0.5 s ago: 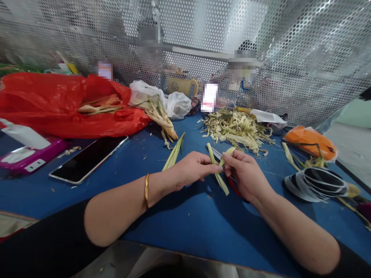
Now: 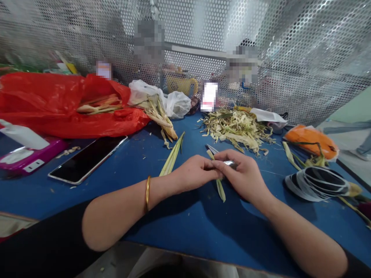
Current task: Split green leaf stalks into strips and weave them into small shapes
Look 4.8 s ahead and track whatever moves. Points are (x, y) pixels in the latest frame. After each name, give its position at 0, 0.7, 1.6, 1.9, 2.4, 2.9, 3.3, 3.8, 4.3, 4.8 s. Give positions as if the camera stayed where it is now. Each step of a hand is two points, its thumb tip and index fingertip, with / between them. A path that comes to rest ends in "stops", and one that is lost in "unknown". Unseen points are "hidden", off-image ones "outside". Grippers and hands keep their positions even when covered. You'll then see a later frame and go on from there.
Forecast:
woven green leaf strip piece: (218, 176) (223, 179) (221, 170) (220, 176) (219, 175) (217, 164) (214, 158) (216, 157) (211, 153) (210, 154)
left hand: (224, 174)/(222, 182) (229, 185)/(215, 193) (229, 170)/(221, 178) (232, 177)/(213, 184) (228, 178)/(224, 182) (223, 156)/(221, 169) (216, 151)/(216, 162) (225, 166)/(222, 163) (214, 155)/(214, 157) (213, 150)/(210, 156)
right hand: (215, 162)/(214, 164) (223, 158)/(228, 166) (227, 149)/(225, 149) (223, 150)/(218, 156) (227, 150)/(223, 155) (234, 147)/(230, 142) (212, 175)/(206, 171) (207, 181)/(207, 188) (216, 162)/(217, 157) (218, 165)/(219, 171)

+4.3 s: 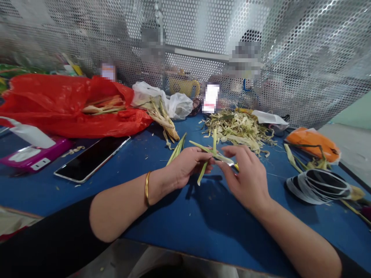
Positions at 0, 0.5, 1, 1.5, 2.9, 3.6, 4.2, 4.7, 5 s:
woven green leaf strip piece: (212, 154) (211, 155) (212, 160) (214, 160) (214, 155) (215, 162) (220, 163) (222, 177) (225, 170)
left hand: (216, 156)/(215, 158) (214, 151)/(211, 157) (219, 156)/(212, 162) (219, 157)/(214, 165) (222, 158)/(220, 163) (226, 162)/(217, 170) (225, 158)/(217, 172) (228, 171)/(214, 183) (225, 172)/(219, 184)
right hand: (217, 163)/(219, 158) (219, 166)/(220, 172) (214, 172)/(220, 183) (212, 176)/(216, 185) (211, 178)/(209, 185) (225, 150)/(222, 158) (234, 146)/(230, 152) (226, 154)/(226, 158) (230, 155)/(231, 161)

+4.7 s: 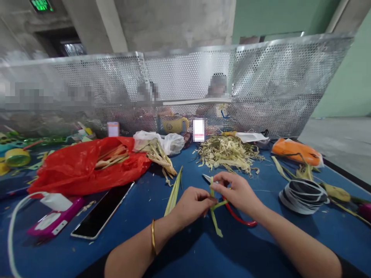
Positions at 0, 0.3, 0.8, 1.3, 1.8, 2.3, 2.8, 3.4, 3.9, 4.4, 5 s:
woven green leaf strip piece: (214, 205) (214, 198) (207, 189) (205, 184) (205, 184) (206, 184) (209, 184) (206, 185) (204, 187) (209, 189) (209, 190)
left hand: (217, 199)/(208, 213) (215, 200)/(213, 213) (210, 186)/(211, 198) (206, 187)/(211, 182) (210, 187)/(209, 180) (209, 187)/(209, 180) (211, 186)/(211, 182) (208, 186)/(207, 183) (208, 190)/(209, 185) (210, 193)/(214, 189) (214, 192)/(212, 187)
right hand: (212, 183)/(214, 186) (214, 184)/(216, 189) (213, 188)/(207, 191) (211, 191)/(206, 195) (205, 206)/(196, 201) (209, 191)/(206, 194) (208, 185)/(212, 191) (209, 186)/(210, 188) (213, 188)/(207, 192) (214, 188)/(215, 192) (209, 189)/(217, 195)

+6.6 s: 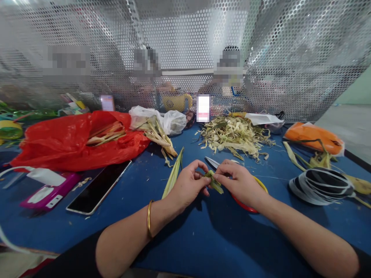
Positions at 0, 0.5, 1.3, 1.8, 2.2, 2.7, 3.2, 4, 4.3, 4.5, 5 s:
woven green leaf strip piece: (212, 179) (212, 179) (212, 179) (212, 177) (211, 177) (208, 174) (208, 173) (212, 176) (212, 181) (216, 191) (222, 195)
left hand: (214, 178)/(208, 172) (213, 180)/(209, 174) (211, 179)/(208, 172) (214, 177)/(211, 172) (212, 177)/(211, 172) (207, 178)/(212, 173) (209, 173)/(208, 168) (214, 180)/(214, 176) (215, 183)/(221, 182) (216, 191)/(222, 192) (226, 197)/(220, 203)
right hand: (215, 174)/(218, 184) (214, 176)/(219, 186) (212, 173)/(217, 184) (210, 171)/(216, 177) (211, 172)/(216, 177) (213, 174)/(216, 174) (211, 173)/(214, 171) (214, 176)/(219, 173) (212, 173)/(213, 171) (212, 175)/(215, 180) (213, 168)/(218, 176)

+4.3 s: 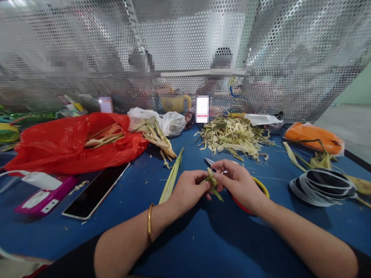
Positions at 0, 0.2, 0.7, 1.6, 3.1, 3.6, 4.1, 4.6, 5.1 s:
woven green leaf strip piece: (212, 183) (216, 193) (222, 198) (208, 180) (209, 176) (205, 170) (210, 183) (214, 199) (207, 182)
left hand: (215, 185)/(221, 184) (216, 193)/(222, 194) (227, 199)/(220, 206) (219, 178)/(211, 187) (217, 176)/(215, 180) (209, 166)/(209, 172) (217, 180)/(215, 184) (223, 194)/(211, 203) (213, 169)/(213, 181)
right hand: (212, 175)/(212, 173) (212, 177)/(214, 182) (213, 170)/(218, 178) (212, 175)/(216, 180) (207, 200)/(199, 197) (212, 177)/(216, 183) (218, 172)/(219, 178) (210, 173)/(220, 181) (212, 174)/(224, 184)

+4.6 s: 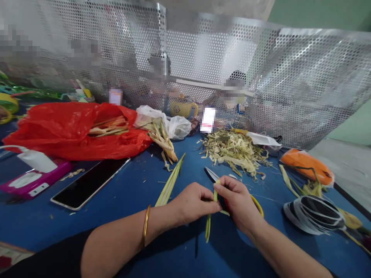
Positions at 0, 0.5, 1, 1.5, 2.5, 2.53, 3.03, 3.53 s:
woven green leaf strip piece: (213, 209) (207, 191) (213, 194) (207, 181) (216, 207) (216, 207) (210, 178) (208, 179)
left hand: (222, 206)/(208, 214) (216, 179)/(213, 192) (222, 193)/(218, 198) (218, 186)/(211, 188) (225, 203)/(217, 211) (225, 205)/(217, 213) (215, 176)/(216, 181) (217, 185)/(211, 178)
right hand: (213, 183)/(220, 192) (213, 184)/(223, 196) (218, 180)/(229, 192) (215, 192)/(221, 201) (214, 190)/(215, 193) (213, 191)/(215, 195) (220, 193)/(221, 192) (210, 194)/(214, 206)

